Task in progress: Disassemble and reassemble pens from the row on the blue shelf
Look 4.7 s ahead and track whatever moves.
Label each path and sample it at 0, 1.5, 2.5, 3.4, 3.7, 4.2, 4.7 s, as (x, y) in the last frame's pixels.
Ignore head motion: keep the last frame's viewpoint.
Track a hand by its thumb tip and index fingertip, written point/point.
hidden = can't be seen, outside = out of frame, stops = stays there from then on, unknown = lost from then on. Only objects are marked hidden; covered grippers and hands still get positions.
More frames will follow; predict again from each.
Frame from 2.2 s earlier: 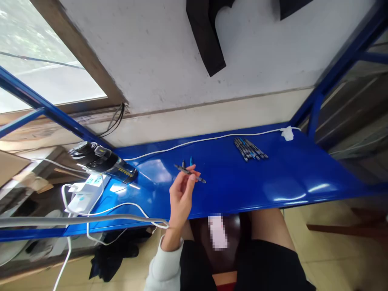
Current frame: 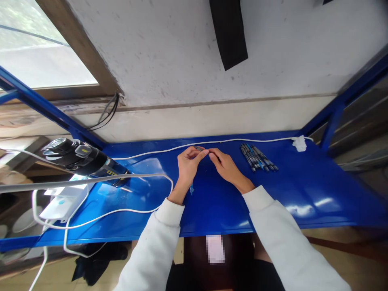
grey and black gel pen: (205, 150) (195, 145) (197, 146) (189, 147) (189, 146) (193, 148) (204, 153)
left hand: (209, 150)/(204, 152) (192, 143)/(194, 142) (204, 149)/(202, 145) (198, 147)/(194, 144) (199, 147)/(195, 144) (204, 150)/(200, 147) (211, 155)/(208, 152)

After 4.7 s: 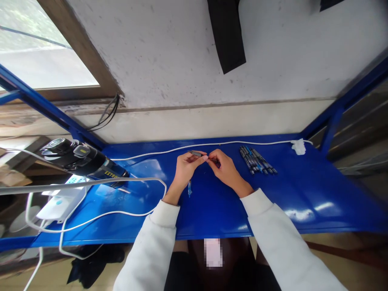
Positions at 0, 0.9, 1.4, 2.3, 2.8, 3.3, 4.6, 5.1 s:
grey and black gel pen: (202, 155) (203, 154) (203, 154) (202, 154) (203, 156) (204, 155) (232, 159) (233, 159)
left hand: (209, 157)/(206, 155) (206, 154)/(207, 153) (206, 154)/(207, 152) (205, 153)/(206, 152) (204, 155)/(208, 156) (203, 189)/(206, 177) (211, 246)/(202, 235) (217, 263)/(203, 239)
right hand: (207, 160)/(209, 160) (207, 158)/(209, 162) (208, 157)/(209, 164) (206, 159)/(207, 162) (208, 157)/(209, 169) (214, 155)/(211, 161) (240, 143)/(237, 157) (242, 144)/(239, 157)

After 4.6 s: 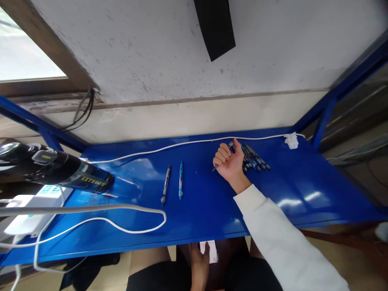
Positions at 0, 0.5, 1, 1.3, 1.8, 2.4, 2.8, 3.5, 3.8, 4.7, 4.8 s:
grey and black gel pen: (224, 157) (226, 156) (226, 158) (226, 159) (228, 156) (203, 171) (185, 183) stops
grey and black gel pen: hidden hidden hidden hidden hidden hidden hidden (227, 159) (185, 159) (190, 151) (190, 152)
left hand: (206, 243)/(198, 232) (213, 259)/(198, 237) (202, 245)/(194, 235) (205, 256)/(197, 240) (207, 261)/(199, 241) (198, 245)/(194, 238) (201, 247)/(202, 238) (206, 260)/(211, 263) (173, 153)/(180, 144) (187, 145)/(185, 146) (187, 145)/(185, 146)
right hand: (232, 140)/(230, 154) (235, 140)/(232, 154) (237, 140)/(235, 155) (237, 141)/(236, 155) (237, 139)/(237, 154) (194, 184)/(193, 170) (181, 198)/(180, 181) (231, 168)/(228, 171) (192, 162)/(191, 173) (196, 156)/(196, 160) (196, 156)/(196, 159)

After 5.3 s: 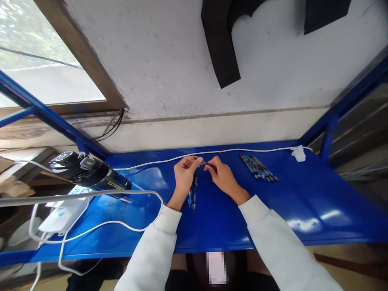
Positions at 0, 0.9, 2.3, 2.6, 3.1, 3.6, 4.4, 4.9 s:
grey and black gel pen: (202, 162) (201, 162) (187, 156) (190, 157) (187, 156) (185, 155) (201, 163) (201, 162)
left hand: (202, 159)/(199, 159) (199, 155)/(195, 159) (183, 152)/(184, 151) (194, 155)/(194, 154) (194, 156)/(191, 154) (190, 155)/(186, 152) (207, 165)/(205, 162) (205, 163)/(203, 160)

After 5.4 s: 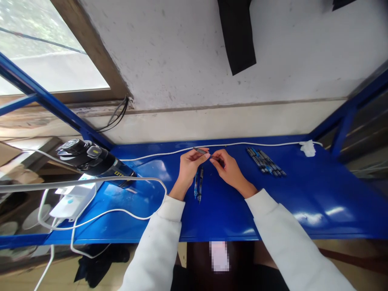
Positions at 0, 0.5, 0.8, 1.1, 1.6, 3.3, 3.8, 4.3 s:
grey and black gel pen: (206, 154) (206, 152) (207, 153) (205, 153) (205, 153) (247, 158) (248, 158) (235, 153)
right hand: (211, 159)/(212, 158) (212, 158)/(212, 160) (211, 158)/(211, 159) (214, 154)/(211, 162) (215, 152)/(213, 159) (265, 143)/(257, 158) (267, 144)/(258, 158) (250, 144)/(238, 153)

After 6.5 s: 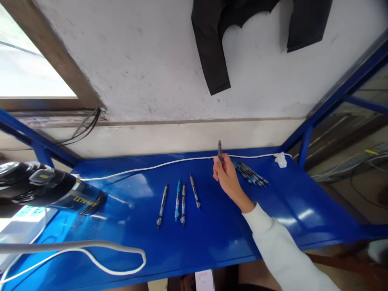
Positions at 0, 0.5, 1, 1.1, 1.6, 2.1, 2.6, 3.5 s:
grey and black gel pen: (221, 156) (210, 161) (212, 162) (211, 163) (205, 171) (198, 169) stops
right hand: (215, 158)/(214, 163) (209, 159)/(207, 165) (211, 157)/(207, 165) (212, 157)/(206, 164) (204, 169)/(200, 176) (200, 171)/(200, 181) (198, 173)/(200, 174) (198, 173)/(199, 171)

